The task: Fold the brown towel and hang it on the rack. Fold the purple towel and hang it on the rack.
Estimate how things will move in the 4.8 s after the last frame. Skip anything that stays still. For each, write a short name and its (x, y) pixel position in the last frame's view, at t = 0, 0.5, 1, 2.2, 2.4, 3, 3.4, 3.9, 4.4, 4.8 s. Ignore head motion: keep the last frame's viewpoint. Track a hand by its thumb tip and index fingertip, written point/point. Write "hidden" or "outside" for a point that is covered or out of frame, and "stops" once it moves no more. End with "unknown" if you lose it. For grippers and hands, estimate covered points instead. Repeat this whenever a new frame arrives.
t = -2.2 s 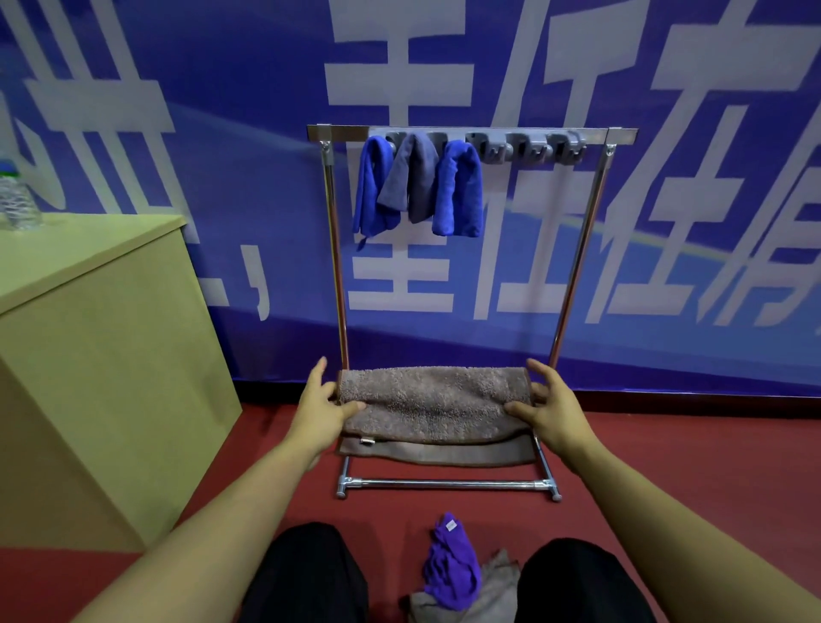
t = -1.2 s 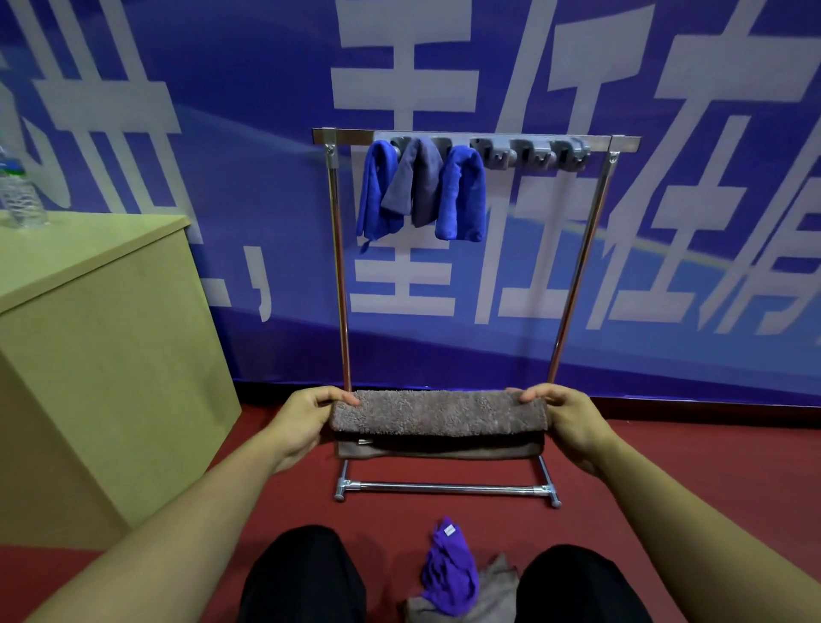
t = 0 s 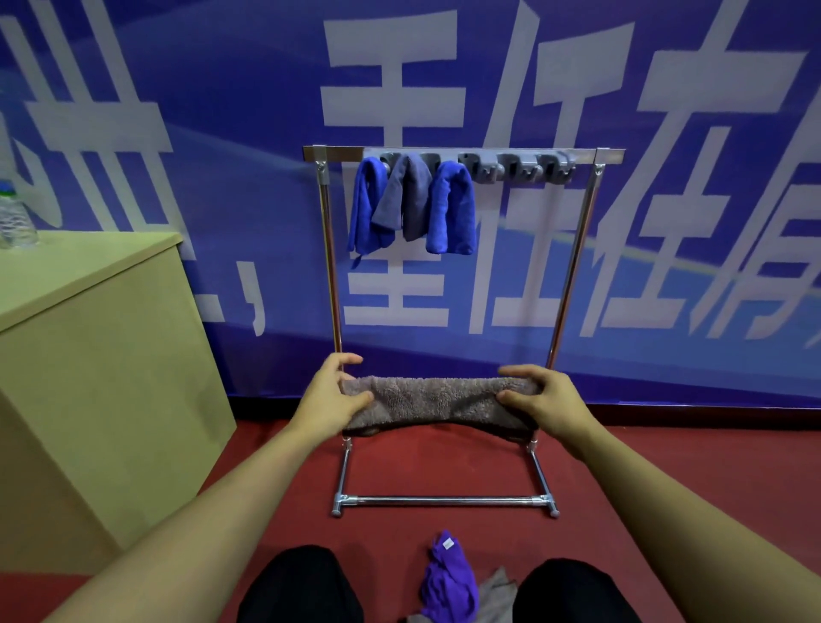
fluffy brown towel: (439, 401) (469, 344) (476, 292) (497, 157) (494, 167) (487, 191) (487, 193) (490, 188) (495, 200) (495, 200)
left hand: (371, 397)/(362, 366) (386, 385)/(423, 372) (435, 343)/(468, 295) (473, 159)/(490, 149) (476, 172)/(489, 159) (472, 193)/(485, 160) (477, 193)/(489, 166) (484, 175)/(487, 172) (456, 196)/(459, 196) (431, 323)/(437, 320)
right hand: (500, 396)/(500, 375) (519, 324)/(528, 318) (526, 313)/(495, 286) (519, 165)/(511, 147) (514, 168)/(503, 159) (512, 185)/(500, 158) (509, 186)/(496, 172) (513, 175)/(502, 171) (525, 194)/(513, 192) (480, 329)/(469, 325)

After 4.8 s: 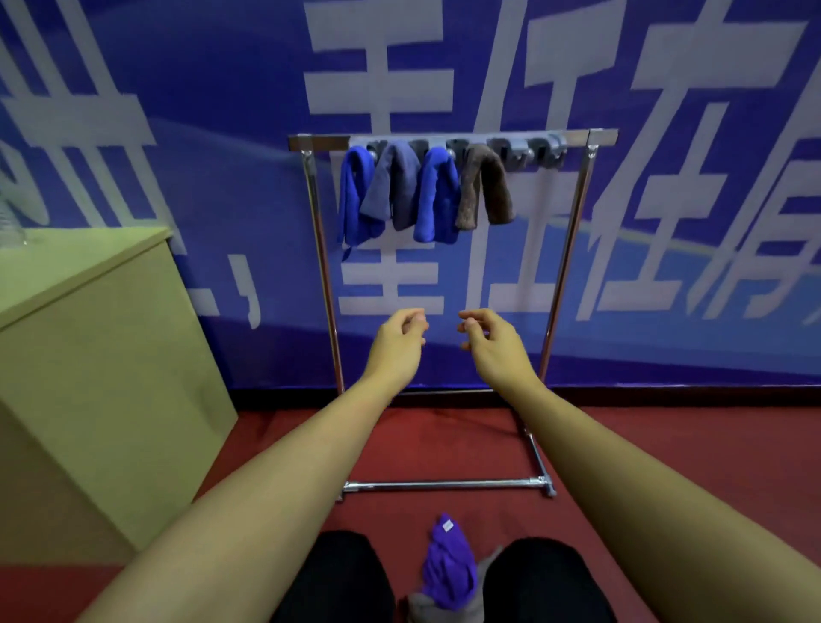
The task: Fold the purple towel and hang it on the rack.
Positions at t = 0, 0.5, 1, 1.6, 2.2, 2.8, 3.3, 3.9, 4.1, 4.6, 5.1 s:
purple towel: (450, 565) (450, 565) (450, 565) (450, 554) (447, 501) (437, 435) (417, 468) (406, 480) (406, 465) (404, 468) (345, 446)
left hand: (419, 315)/(426, 312) (416, 407)/(421, 403) (443, 472)/(447, 474) (444, 554)/(437, 556) (443, 493)/(447, 499) (404, 412)/(404, 414) (351, 404)/(355, 421) (338, 403)/(339, 426) (335, 397)/(341, 416) (332, 391)/(334, 412) (368, 377)/(372, 379)
right hand: (469, 320)/(459, 316) (446, 415)/(437, 414) (458, 489)/(455, 489) (449, 563)/(463, 552) (464, 518)/(454, 504) (470, 410)/(468, 412) (470, 444)/(477, 415) (497, 435)/(490, 414) (511, 436)/(500, 428) (516, 427)/(511, 428) (439, 456)/(434, 459)

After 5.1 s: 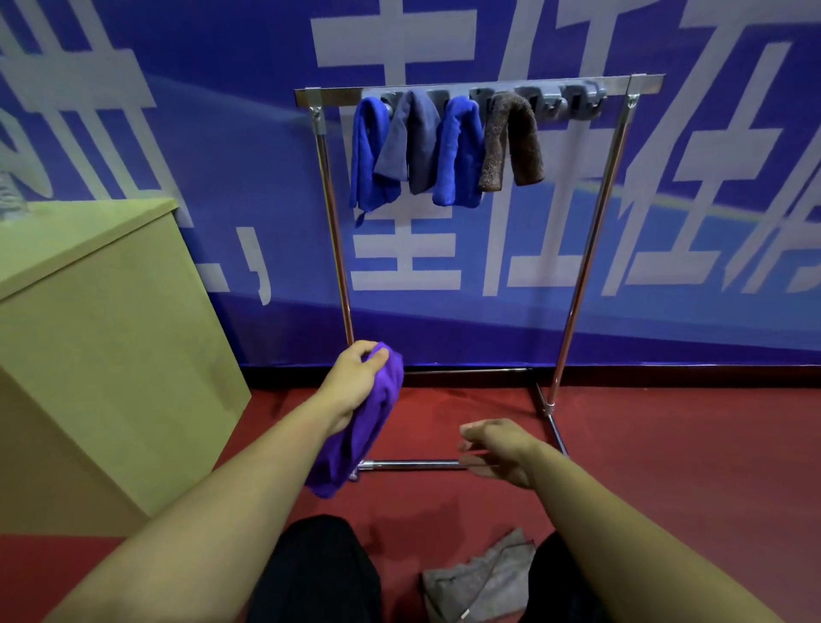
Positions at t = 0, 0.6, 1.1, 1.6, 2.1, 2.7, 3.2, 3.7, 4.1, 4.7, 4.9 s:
purple towel: (363, 421) (421, 407) (428, 401) (439, 440) (441, 431) (444, 424) (444, 403) (449, 429) (454, 401) (456, 421) (456, 418)
left hand: (385, 349)/(390, 352) (379, 310)/(386, 310) (368, 327)/(374, 328) (368, 356)/(359, 342) (375, 400)/(366, 374) (359, 394)/(356, 393) (354, 363)/(359, 378) (359, 361)/(358, 351) (381, 398)/(382, 370) (375, 416)/(373, 393) (375, 406)/(371, 387)
right hand: (462, 433)/(457, 436) (484, 422)/(476, 446) (511, 408)/(516, 427) (508, 385)/(506, 404) (513, 414)/(514, 386) (527, 400)/(526, 398) (534, 362)/(538, 386) (546, 373)/(532, 365) (526, 406)/(519, 386) (533, 413)/(530, 390) (531, 409)/(527, 398)

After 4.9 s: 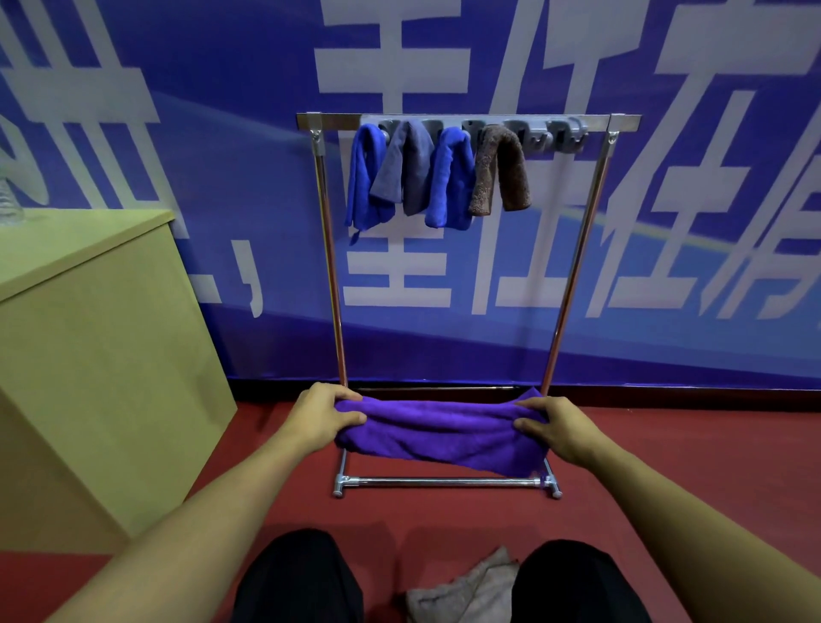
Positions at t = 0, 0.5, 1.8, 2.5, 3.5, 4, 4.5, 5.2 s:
purple towel: (443, 433) (438, 414) (427, 441) (433, 425) (451, 424) (436, 410) (473, 337) (531, 217)
left hand: (364, 420)/(361, 401) (363, 395)/(361, 397) (380, 343)/(355, 310) (421, 361)/(425, 379) (428, 378)/(440, 365) (429, 382)/(423, 363) (476, 328)/(472, 299) (520, 193)/(532, 161)
right hand: (515, 425)/(512, 415) (521, 410)/(509, 397) (442, 430)/(439, 407) (424, 416)/(424, 358) (458, 387)/(450, 365) (437, 386)/(453, 385) (481, 336)/(483, 288) (553, 175)/(543, 159)

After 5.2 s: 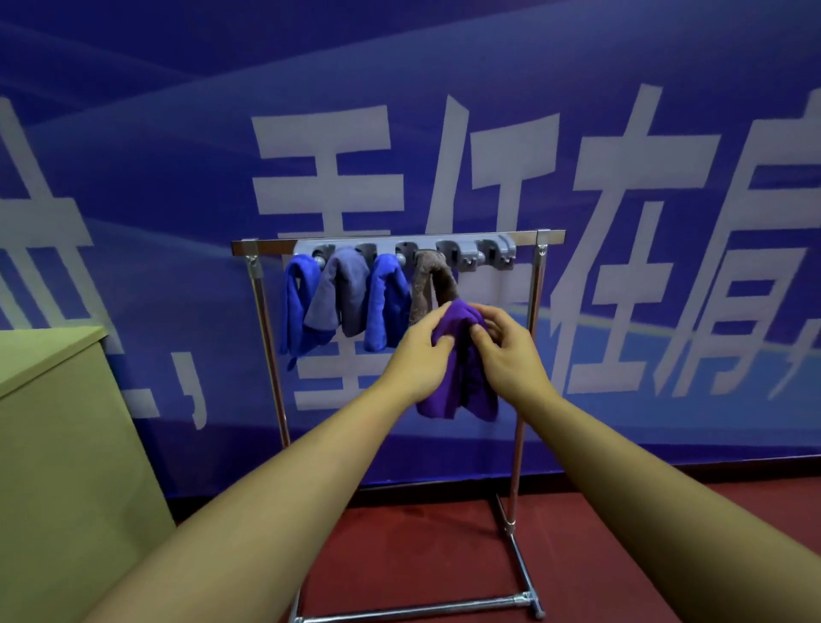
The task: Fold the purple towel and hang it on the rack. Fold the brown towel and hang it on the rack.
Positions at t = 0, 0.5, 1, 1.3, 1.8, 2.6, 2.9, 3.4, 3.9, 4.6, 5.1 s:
purple towel: (459, 362) (485, 250) (479, 279) (475, 276) (478, 279) (472, 298) stops
left hand: (446, 339)/(456, 304) (455, 262)/(464, 226) (456, 289)/(465, 261) (473, 281)/(477, 261) (464, 264)/(467, 268) (383, 355)/(393, 354) (363, 490)/(370, 476) (398, 557)/(404, 560) (429, 622)/outside outside outside
right hand: (475, 323)/(465, 306) (509, 250)/(498, 236) (496, 270)/(486, 259) (486, 272)/(476, 258) (492, 257)/(486, 251) (430, 359)/(425, 347) (403, 507)/(399, 493) (427, 572)/(425, 567) outside outside outside

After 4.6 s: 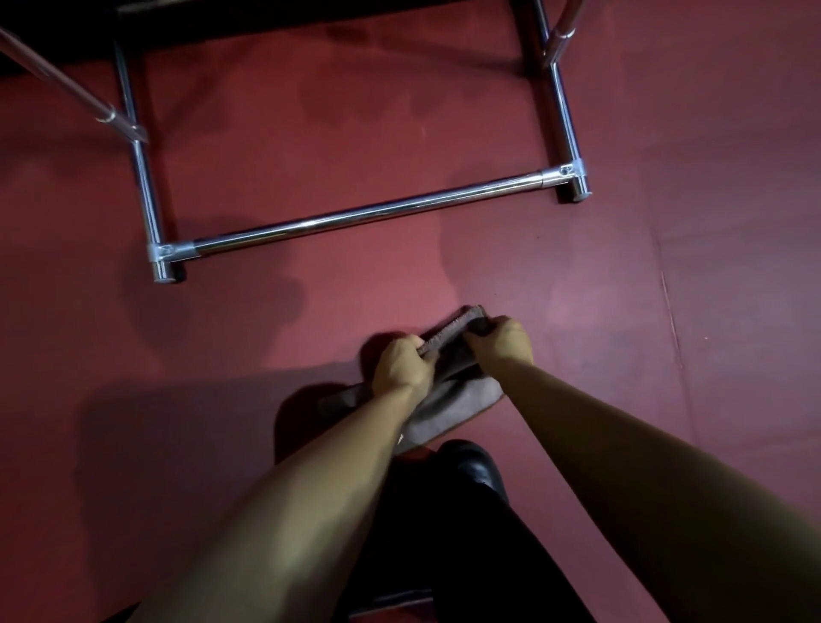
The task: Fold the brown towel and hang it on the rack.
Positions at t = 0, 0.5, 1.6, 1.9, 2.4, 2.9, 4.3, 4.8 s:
smooth gray-brown towel: (446, 379) (416, 325) hidden hidden hidden hidden hidden hidden
left hand: (436, 351)/(428, 359) (384, 308)/(382, 316) unknown
right hand: (468, 332)/(481, 335) (435, 328)/(444, 316) unknown

